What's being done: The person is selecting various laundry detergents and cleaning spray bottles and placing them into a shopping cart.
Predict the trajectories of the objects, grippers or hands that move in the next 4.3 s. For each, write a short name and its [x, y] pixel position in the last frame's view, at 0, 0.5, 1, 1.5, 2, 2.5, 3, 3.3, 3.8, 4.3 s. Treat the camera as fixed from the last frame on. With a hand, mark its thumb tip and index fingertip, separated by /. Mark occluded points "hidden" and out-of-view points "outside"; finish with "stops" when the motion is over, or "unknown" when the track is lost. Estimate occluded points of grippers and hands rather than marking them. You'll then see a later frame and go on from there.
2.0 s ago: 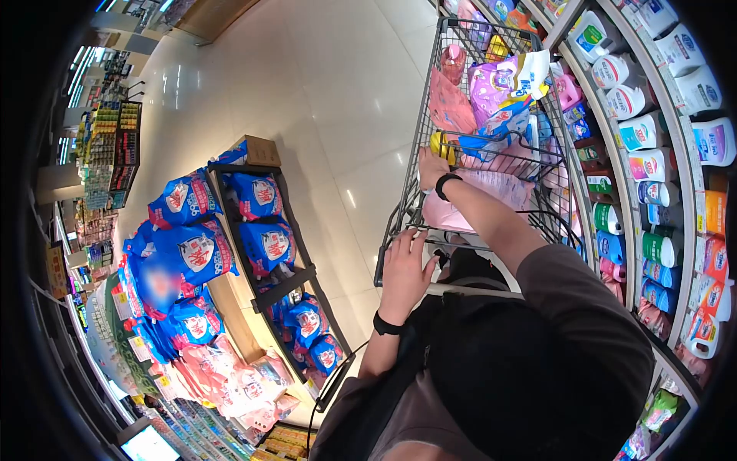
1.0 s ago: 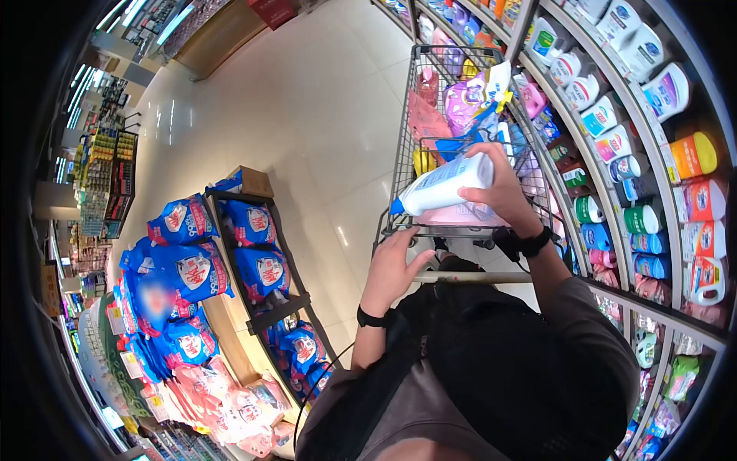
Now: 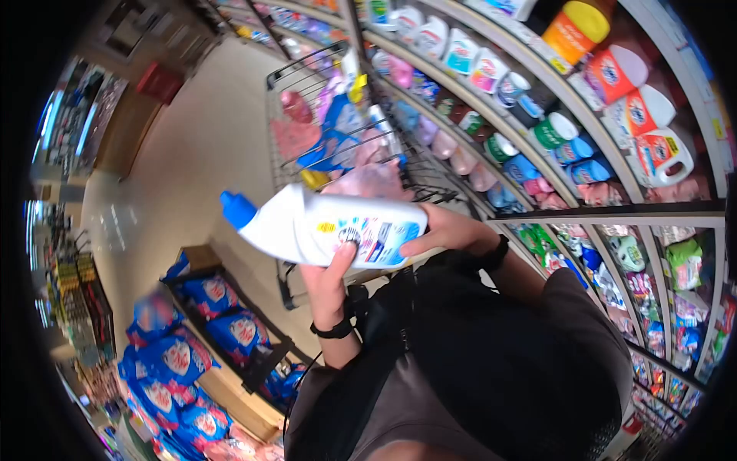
white bottle with blue cap: [332, 229] [507, 189] [523, 123] [530, 112] [537, 119] stops
wire shopping cart: [340, 144] [340, 144] [340, 144] [340, 144] [340, 144] [350, 171] [355, 173] [351, 172] [353, 171] [357, 178]
left hand: [345, 242]/[325, 211] [557, 150]/[563, 118] [553, 106]/[564, 86] [562, 103]/[566, 80] [520, 130]/[512, 95] [379, 309]/[356, 290] [358, 298]/[357, 292] [357, 299]/[351, 301] [344, 302]/[340, 308] [363, 312]/[359, 322]
right hand: [403, 255]/[378, 223] [541, 151]/[534, 126] [556, 110]/[562, 93] [556, 108]/[569, 100] [567, 116]/[583, 102] [534, 145]/[528, 128] [512, 215]/[500, 200] [493, 250]/[476, 239] [463, 258]/[462, 252] [471, 251]/[470, 251]

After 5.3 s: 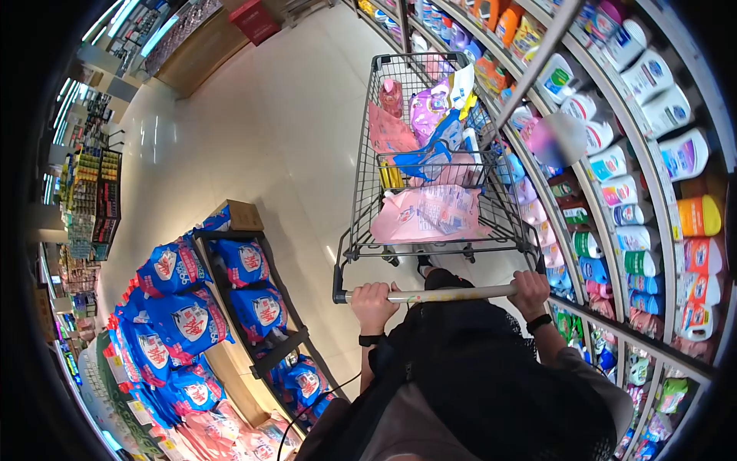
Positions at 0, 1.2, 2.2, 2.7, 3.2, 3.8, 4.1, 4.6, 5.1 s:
wire shopping cart: [430, 167] [265, 118] [237, 222] [256, 276] [275, 317] [308, 348] [327, 352] [358, 357] [397, 352]
left hand: [392, 280]/[384, 291] [245, 179]/[240, 184] [218, 256]/[214, 261] [237, 309]/[231, 315] [248, 335]/[237, 335] [262, 335]/[251, 335] [276, 314]/[267, 313] [309, 301]/[303, 300] [342, 301]/[336, 301]
right hand: [517, 276]/[518, 277] [336, 194]/[335, 191] [288, 309]/[286, 295] [315, 363]/[313, 355] [318, 387]/[317, 387] [320, 401]/[319, 401] [321, 391]/[322, 392] [339, 385]/[340, 386] [361, 390]/[363, 389]

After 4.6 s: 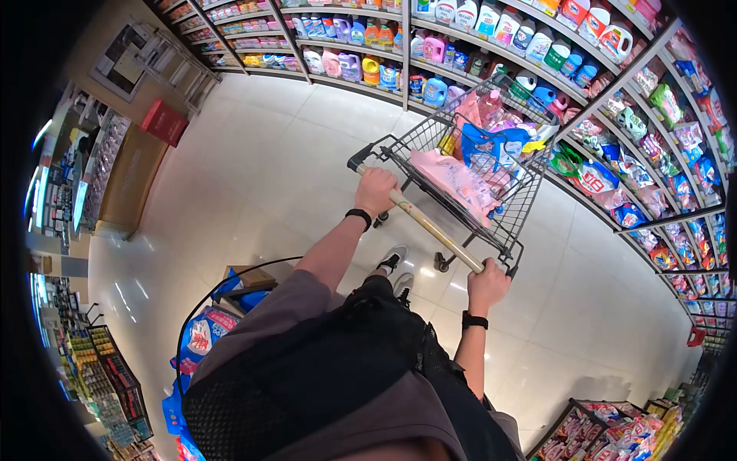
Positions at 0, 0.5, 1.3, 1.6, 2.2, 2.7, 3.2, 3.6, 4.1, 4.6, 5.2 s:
wire shopping cart: [474, 159] [493, 137] [500, 123] [511, 130] [512, 134] [525, 139] [545, 150] [557, 157] [591, 167] [623, 178] [645, 187]
left hand: [394, 185]/[390, 184] [421, 163]/[417, 160] [426, 141]/[425, 135] [418, 143]/[422, 134] [422, 117]/[419, 106] [431, 118]/[433, 111] [459, 131]/[461, 127] [473, 140]/[476, 137] [519, 153]/[518, 144] [563, 160]/[561, 149] [599, 165]/[598, 159]
right hand: [479, 267]/[482, 263] [500, 250]/[501, 245] [489, 234]/[492, 229] [481, 232]/[483, 228] [437, 208]/[444, 214] [453, 215]/[459, 210] [490, 234]/[495, 225] [508, 240]/[511, 235] [552, 246]/[554, 242] [591, 246]/[592, 242] [618, 246]/[618, 244]

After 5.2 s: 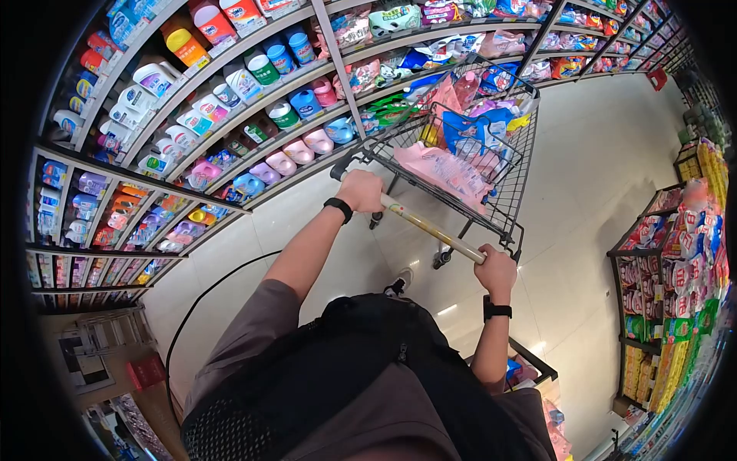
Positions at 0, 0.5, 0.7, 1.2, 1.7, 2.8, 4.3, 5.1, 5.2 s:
wire shopping cart: [463, 144] [477, 130] [490, 120] [522, 86] [557, 77] [625, 81] [661, 82] [676, 91] [676, 90]
left hand: [378, 207]/[373, 198] [395, 174]/[383, 168] [402, 151]/[392, 144] [438, 92]/[429, 85] [485, 84]/[479, 77] [596, 91]/[588, 86] [640, 76]/[638, 71] [658, 86]/[658, 82] [660, 86]/[658, 81]
right hand: [481, 257]/[481, 250] [481, 249]/[482, 243] [481, 235]/[484, 227] [502, 171]/[503, 166] [548, 157]/[548, 152] [636, 146]/[634, 142] [665, 118]/[666, 117] [679, 122]/[680, 121] [679, 121]/[680, 121]

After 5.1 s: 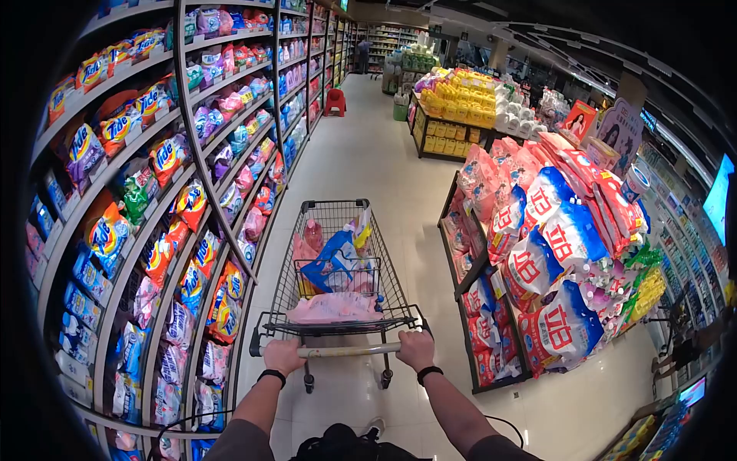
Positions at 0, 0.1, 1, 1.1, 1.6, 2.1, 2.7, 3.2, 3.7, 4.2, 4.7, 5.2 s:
wire shopping cart: [336, 272] [336, 266] [357, 215] [357, 212] [369, 202] [387, 189] [404, 204] [427, 225] [426, 259] [401, 321] [385, 375] [398, 418]
left hand: [304, 353]/[294, 347] [305, 339]/[293, 338] [343, 258]/[334, 260] [343, 252]/[335, 254] [356, 235]/[349, 233] [386, 237]/[383, 235] [429, 255]/[426, 254] [478, 274]/[475, 275] [497, 287]/[497, 288] [494, 316]/[498, 320] [482, 331]/[490, 334] [479, 345]/[485, 348]
right hand: [402, 342]/[403, 339] [401, 332]/[402, 329] [422, 254]/[423, 250] [422, 248]/[422, 245] [428, 228]/[425, 226] [451, 222]/[451, 220] [476, 222]/[472, 220] [483, 228]/[476, 226] [487, 237]/[478, 236] [466, 249]/[464, 250] [426, 269]/[425, 272] [398, 302]/[397, 308]

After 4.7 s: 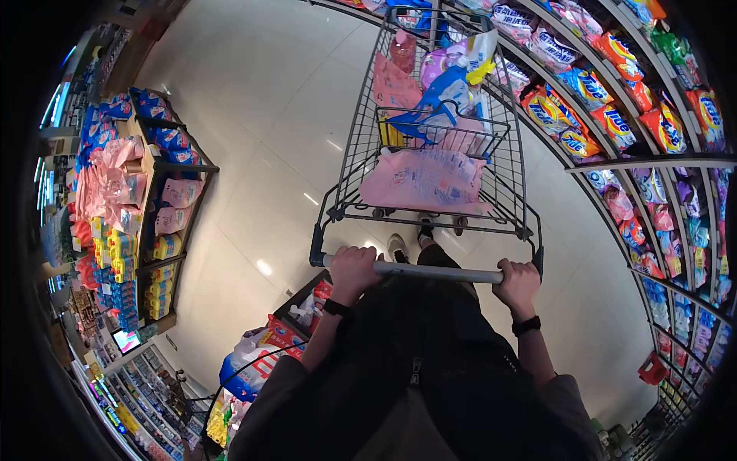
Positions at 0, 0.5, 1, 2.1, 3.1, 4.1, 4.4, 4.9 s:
wire shopping cart: [432, 133] [390, 112] [340, 101] [251, 78] [226, 52] [220, 43] stops
pale pink detergent bag: [425, 182] [425, 182] [425, 182] [425, 182] [425, 182] [197, 43] [206, 35] [175, 39]
left hand: [382, 257]/[370, 259] [371, 238]/[361, 239] [317, 221]/[308, 214] [198, 135]/[195, 136] [183, 77]/[183, 73] [151, 84]/[156, 84] [152, 67]/[156, 71] [157, 54]/[160, 57]
right hand: [504, 272]/[503, 266] [498, 204]/[492, 197] [426, 160]/[418, 155] [236, 81]/[234, 79] [231, 14]/[226, 14] [190, 64]/[194, 62] [200, 57]/[203, 56] [173, 40]/[175, 39]

